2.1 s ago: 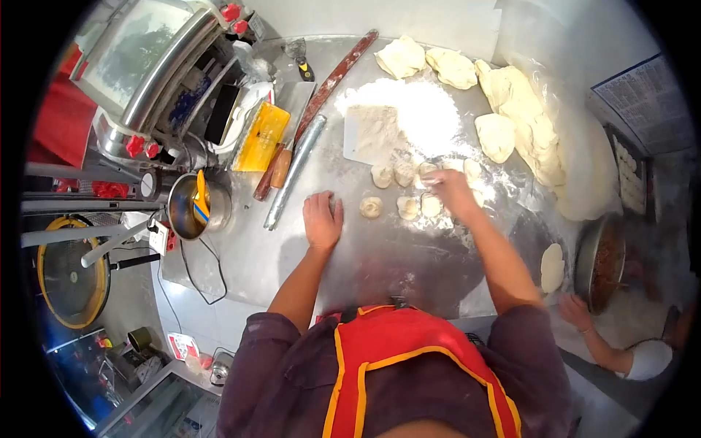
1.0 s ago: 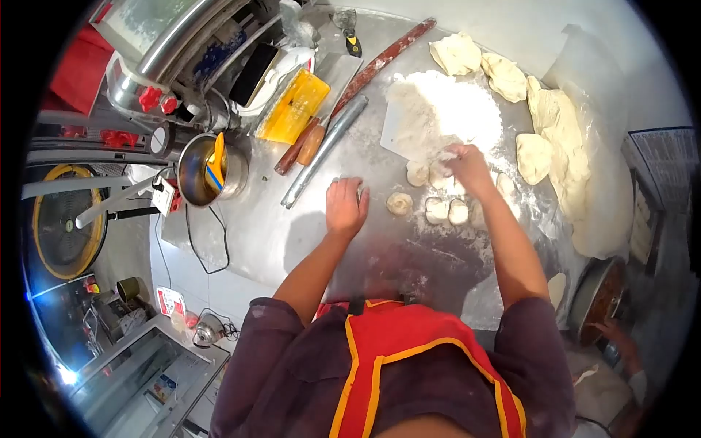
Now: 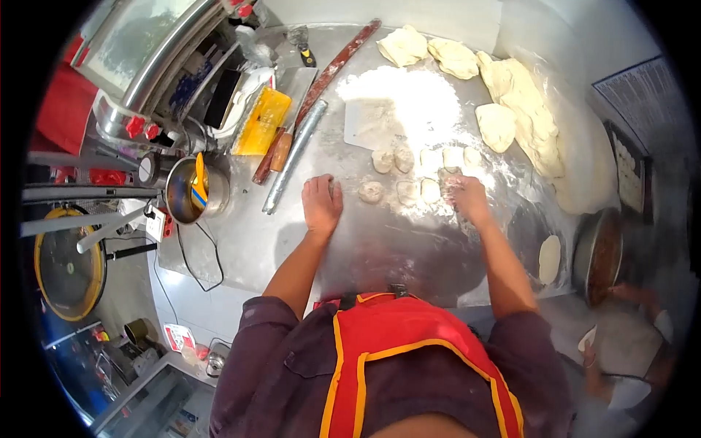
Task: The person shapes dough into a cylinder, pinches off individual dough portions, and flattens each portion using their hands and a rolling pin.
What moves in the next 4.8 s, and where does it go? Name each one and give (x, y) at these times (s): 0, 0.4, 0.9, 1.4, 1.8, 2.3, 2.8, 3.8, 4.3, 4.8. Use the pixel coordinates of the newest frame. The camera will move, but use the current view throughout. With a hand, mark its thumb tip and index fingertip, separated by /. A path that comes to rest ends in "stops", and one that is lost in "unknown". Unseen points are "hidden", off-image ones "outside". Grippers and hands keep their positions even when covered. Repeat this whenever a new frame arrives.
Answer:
small dough portion: (371, 192) (371, 192) (371, 192) (371, 192) (371, 192) (371, 192) (370, 190) (369, 188) (406, 193) hidden
small dough portion: (403, 160) (403, 160) (403, 160) (405, 161) (406, 162) (408, 163) (452, 165) hidden hidden hidden
small dough portion: (430, 160) (430, 160) (430, 160) (430, 160) (439, 161) (450, 162) (481, 177) hidden hidden hidden
small dough portion: (481, 182) (481, 182) (481, 182) (481, 182) (481, 182) (481, 182) (481, 182) (456, 189) (433, 191) (486, 209)
left hand: (338, 186)/(332, 179) (386, 169)/(379, 149) (406, 170)/(394, 140) (426, 177)/(421, 148) (406, 172)/(408, 146) (408, 166)/(408, 150) (454, 172)/(449, 156) (373, 186)/(366, 180) (413, 203)/(409, 178) (464, 211)/(458, 189)
right hand: (454, 189)/(447, 184) (478, 171)/(479, 156) (456, 170)/(470, 146) (430, 169)/(445, 144) (407, 163)/(422, 139) (451, 166)/(458, 155) (476, 184)/(487, 178) (454, 198)/(461, 183) (429, 207)/(438, 172) (476, 216)/(487, 196)

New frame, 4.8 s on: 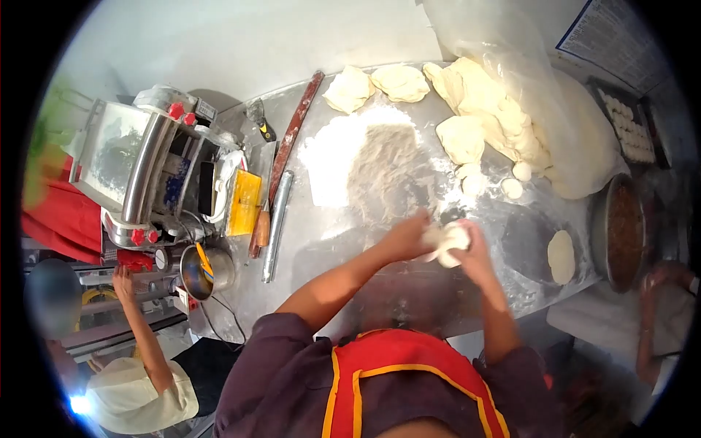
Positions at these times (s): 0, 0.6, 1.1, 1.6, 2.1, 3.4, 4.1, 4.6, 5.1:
large dough lump: (461, 139) (456, 132) (418, 238) (410, 290) hidden (377, 287) (371, 288) (370, 291) (362, 272)
left hand: (436, 246)/(427, 224) (366, 247)/(361, 238) (376, 241)/(394, 245) (403, 292)/(395, 290) (380, 292)/(383, 285) (377, 273)/(373, 269) (384, 286)/(381, 282) (384, 289)/(379, 286) (380, 252)/(373, 250)
right hand: (450, 247)/(459, 223) (451, 151)/(469, 124) (448, 244)/(421, 227) (421, 273)/(430, 268) (385, 295)/(386, 285) (372, 273)/(383, 274) (380, 278)/(389, 279) (391, 273)/(396, 272) (376, 254)/(384, 250)

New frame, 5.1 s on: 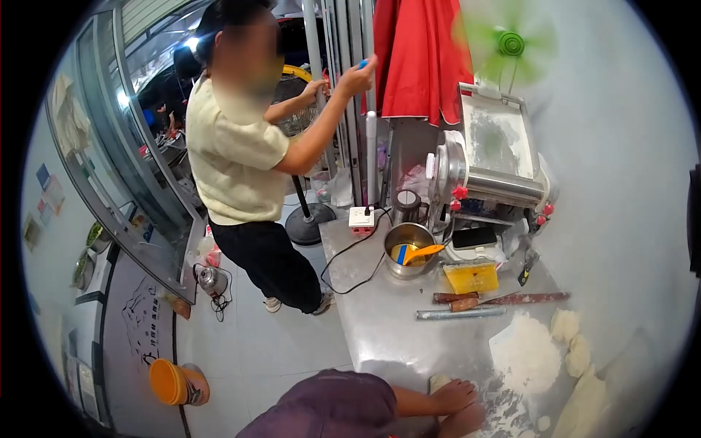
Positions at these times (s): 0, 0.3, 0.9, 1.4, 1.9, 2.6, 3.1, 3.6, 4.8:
large dough lump: (449, 394) (445, 403) (456, 397) (434, 418) (447, 411) (455, 406) (440, 416) (439, 417) (459, 400)
left hand: (471, 402)/(471, 396) (458, 416)/(455, 412) (472, 403)/(471, 400) (438, 421)/(444, 415) (457, 408)/(455, 405) (473, 399)/(484, 385) (441, 414)/(454, 403) (429, 415)/(434, 408) (471, 372)/(480, 354)
right hand: (473, 400)/(472, 404) (460, 414)/(457, 419) (472, 401)/(475, 408) (449, 417)/(446, 422) (466, 409)/(461, 415) (478, 402)/(495, 402) (444, 411)/(459, 405) (433, 422)/(448, 415) (472, 379)/(492, 373)

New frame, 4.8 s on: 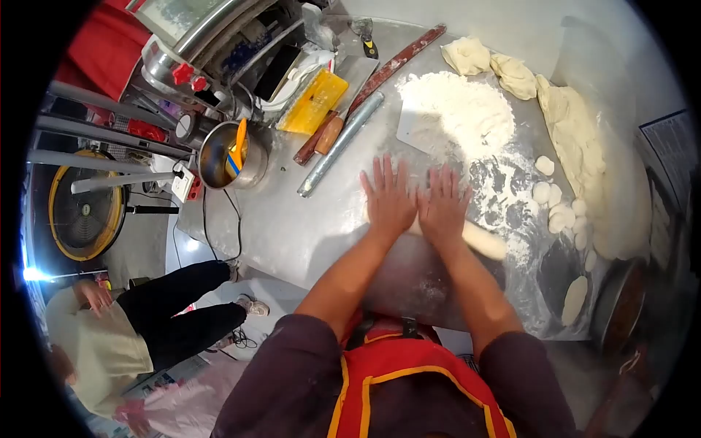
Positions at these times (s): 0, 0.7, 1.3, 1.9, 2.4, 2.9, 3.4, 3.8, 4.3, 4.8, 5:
large dough lump: (433, 227) (429, 224) (435, 246) (438, 257) (436, 263) (452, 226) (449, 237) (434, 262) (428, 255) (432, 259) (433, 259)
left hand: (413, 188)/(402, 163) (397, 203)/(394, 177) (433, 247)/(435, 219) (427, 264)/(430, 236) (414, 283)/(420, 252) (460, 206)/(463, 176) (453, 226)/(453, 195) (419, 281)/(427, 254) (406, 204)/(401, 176) (458, 273)/(463, 250) (395, 253)/(402, 226)
right hand: (422, 195)/(436, 170) (396, 203)/(409, 178) (437, 248)/(456, 225) (460, 285)/(485, 260) (459, 301)/(480, 277) (482, 208)/(500, 188) (468, 244)/(491, 222) (503, 247)/(526, 239) (441, 204)/(452, 186) (510, 262)/(518, 249) (471, 275)/(488, 256)

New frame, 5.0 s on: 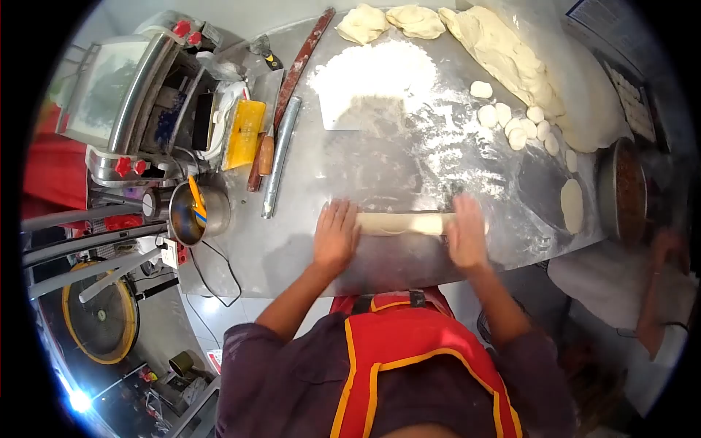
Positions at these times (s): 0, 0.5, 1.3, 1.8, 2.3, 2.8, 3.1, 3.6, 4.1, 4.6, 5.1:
large dough lump: (402, 223) (403, 176) (403, 218) (407, 199) (411, 219) (419, 218) (417, 217) (401, 206) (393, 201) stops
left hand: (366, 232)/(362, 206) (382, 160)/(372, 133) (367, 235)/(360, 207) (407, 193)/(397, 163) (396, 229)/(391, 201) (472, 126)/(457, 102) (458, 230)/(466, 207) (387, 219)/(389, 197) (452, 207)/(446, 186) (450, 206)/(444, 189) (448, 199)/(443, 196)
right hand: (445, 224)/(454, 199) (431, 154)/(444, 131) (426, 231)/(424, 210) (420, 202)/(429, 173) (455, 242)/(461, 211) (464, 240)/(478, 208) (474, 241)/(485, 211) (458, 220)/(459, 197) (456, 204)/(456, 183) (451, 199)/(451, 186) (455, 193)/(453, 185)

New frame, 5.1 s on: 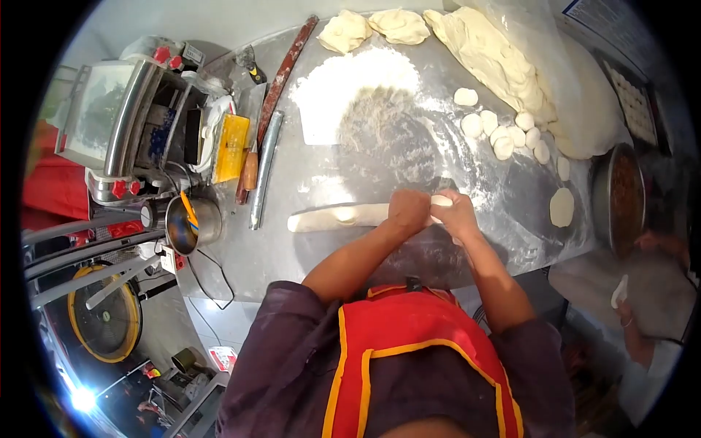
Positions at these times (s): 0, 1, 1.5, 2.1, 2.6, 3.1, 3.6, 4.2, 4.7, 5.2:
large dough lump: (369, 215) (359, 213) (360, 216) (346, 213) (347, 216) (335, 214) (340, 215) (346, 218) (332, 215) (336, 218)
small dough portion: (441, 201) (447, 140) stops
small dough portion: hidden hidden hidden hidden hidden hidden hidden (394, 213) (418, 189) (422, 189)
left hand: (426, 212)/(421, 209) (417, 216)/(407, 195) (413, 215)/(407, 214) (396, 210)/(384, 189) (398, 213)/(392, 208) (394, 202)/(377, 186) (386, 213)/(378, 193) (386, 215)/(379, 213) (365, 216)/(349, 196) (375, 213)/(368, 207)
right hand: (431, 208)/(431, 199) (409, 211)/(409, 194) (415, 216)/(414, 207) (445, 178)/(448, 159) (396, 212)/(397, 200) (413, 163)/(415, 150) (380, 205)/(382, 188) (387, 220)/(386, 211) (412, 189)/(420, 173) (366, 215)/(367, 201)

